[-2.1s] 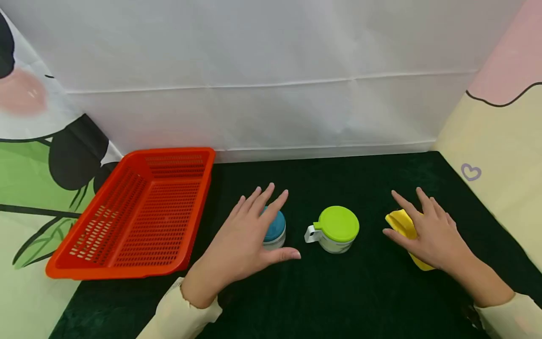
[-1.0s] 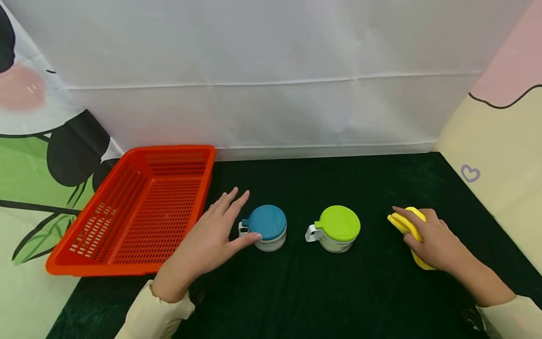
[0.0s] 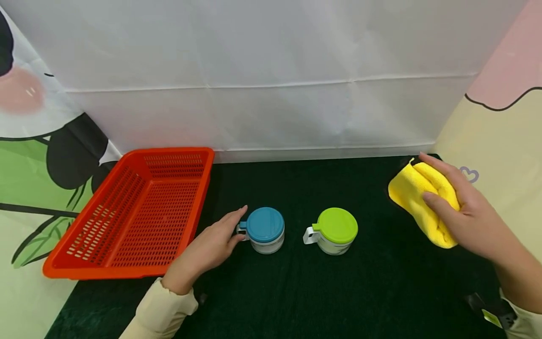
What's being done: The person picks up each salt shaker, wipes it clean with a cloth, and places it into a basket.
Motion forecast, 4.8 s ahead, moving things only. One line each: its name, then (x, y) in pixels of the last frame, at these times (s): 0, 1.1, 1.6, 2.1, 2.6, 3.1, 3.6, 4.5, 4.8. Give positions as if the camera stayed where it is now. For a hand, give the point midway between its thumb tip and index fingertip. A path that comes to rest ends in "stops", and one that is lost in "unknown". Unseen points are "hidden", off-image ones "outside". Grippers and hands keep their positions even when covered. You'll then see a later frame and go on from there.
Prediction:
salt shaker with blue lid: (266, 230) (267, 219) (278, 196) (312, 178) (316, 166) (313, 169) (323, 171) (318, 173) (325, 176)
yellow cloth with black trim: (421, 201) (403, 191) (386, 192) (360, 182) (352, 185) (347, 184) (357, 185) (350, 183) (359, 185)
left hand: (240, 220) (240, 215) (247, 191) (275, 175) (278, 163) (280, 167) (284, 174) stops
right hand: (412, 177) (396, 167) (378, 169) (351, 159) (350, 161) (335, 179) (356, 157) (339, 184) (356, 159)

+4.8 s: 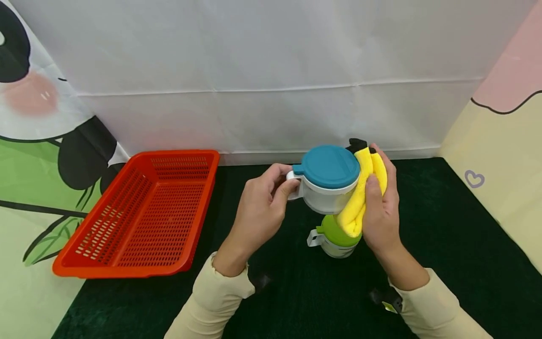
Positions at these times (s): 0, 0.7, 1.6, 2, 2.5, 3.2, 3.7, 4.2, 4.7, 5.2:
salt shaker with blue lid: (329, 178) (316, 172) (334, 180) (325, 176) (331, 181) (319, 164) (318, 160) (315, 172) (312, 163) (315, 167)
yellow cloth with black trim: (363, 187) (347, 179) (367, 179) (358, 179) (365, 190) (341, 189) (331, 189) (349, 178) (333, 196) (344, 178)
right hand: (361, 161) (326, 185) (362, 151) (340, 180) (361, 169) (321, 197) (308, 199) (327, 180) (311, 204) (321, 185)

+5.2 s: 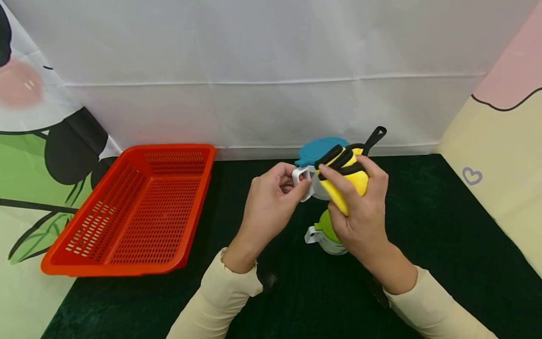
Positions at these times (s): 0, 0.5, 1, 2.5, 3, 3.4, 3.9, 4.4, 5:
salt shaker with blue lid: (316, 163) (319, 162) (335, 186) (346, 222) (354, 241) (346, 240) (351, 250) (337, 213) (340, 222)
yellow cloth with black trim: (346, 175) (348, 189) (371, 203) (385, 233) (393, 224) (391, 232) (387, 228) (381, 224) (380, 233)
left hand: (297, 180) (291, 179) (296, 198) (303, 215) (308, 226) (304, 225) (307, 231) (296, 208) (300, 212)
right hand: (322, 182) (329, 194) (363, 161) (336, 186) (342, 193) (341, 200) (331, 208) (355, 182) (332, 188)

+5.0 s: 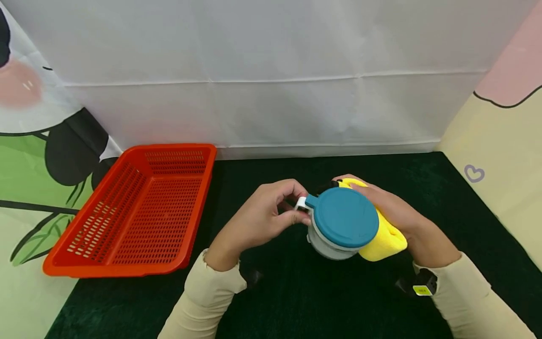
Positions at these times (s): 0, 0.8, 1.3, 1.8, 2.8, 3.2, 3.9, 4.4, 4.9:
salt shaker with blue lid: (343, 222) (332, 186) (328, 176) (342, 218) (337, 183) (341, 190) (323, 189) (333, 202) (333, 205)
yellow cloth with black trim: (383, 233) (368, 195) (360, 186) (376, 228) (374, 186) (374, 193) (351, 198) (366, 192) (365, 194)
left hand: (302, 212) (298, 192) (296, 185) (300, 208) (308, 191) (309, 202) (303, 202) (303, 207) (304, 210)
right hand: (335, 187) (359, 176) (353, 170) (336, 178) (361, 179) (356, 163) (329, 202) (334, 183) (333, 181)

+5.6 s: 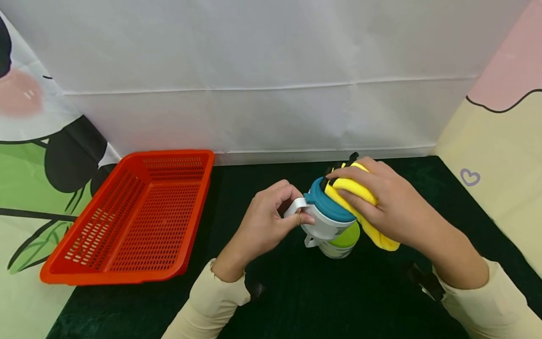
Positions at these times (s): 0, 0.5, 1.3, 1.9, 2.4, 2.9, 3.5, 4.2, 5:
salt shaker with blue lid: (327, 208) (319, 196) (315, 210) (325, 208) (322, 199) (308, 196) (303, 193) (286, 189) (155, 194)
yellow cloth with black trim: (358, 198) (343, 203) (332, 191) (348, 191) (357, 197) (338, 206) (349, 210) (372, 211) (404, 224)
left hand: (300, 212) (299, 205) (297, 203) (305, 210) (295, 202) (291, 201) (282, 196) (256, 189) (134, 196)
right hand: (325, 188) (318, 207) (314, 184) (316, 179) (327, 180) (311, 194) (320, 191) (358, 175) (396, 184)

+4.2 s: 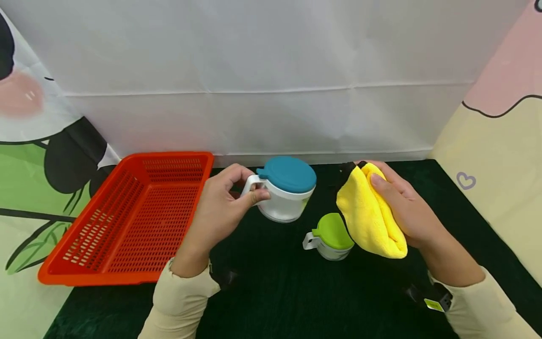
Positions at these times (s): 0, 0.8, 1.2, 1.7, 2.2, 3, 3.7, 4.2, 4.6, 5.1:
salt shaker with blue lid: (285, 188) (156, 194) (160, 216) (164, 231) stops
salt shaker with green lid: (334, 236) (334, 236) (334, 236) (334, 236) (334, 236) (334, 236) (329, 234) (330, 188) (313, 175) (321, 177)
yellow cloth with black trim: (369, 211) (401, 224) (404, 226) (406, 230) (408, 229) (402, 228) (402, 228) (380, 197) (346, 182) (354, 188)
left hand: (255, 189) (134, 196) (137, 220) (138, 245) (138, 231) (303, 219) (306, 223) (297, 184) (287, 172) (288, 175)
right hand: (356, 175) (393, 184) (396, 188) (397, 192) (398, 191) (391, 189) (393, 187) (378, 162) (335, 169) (345, 159)

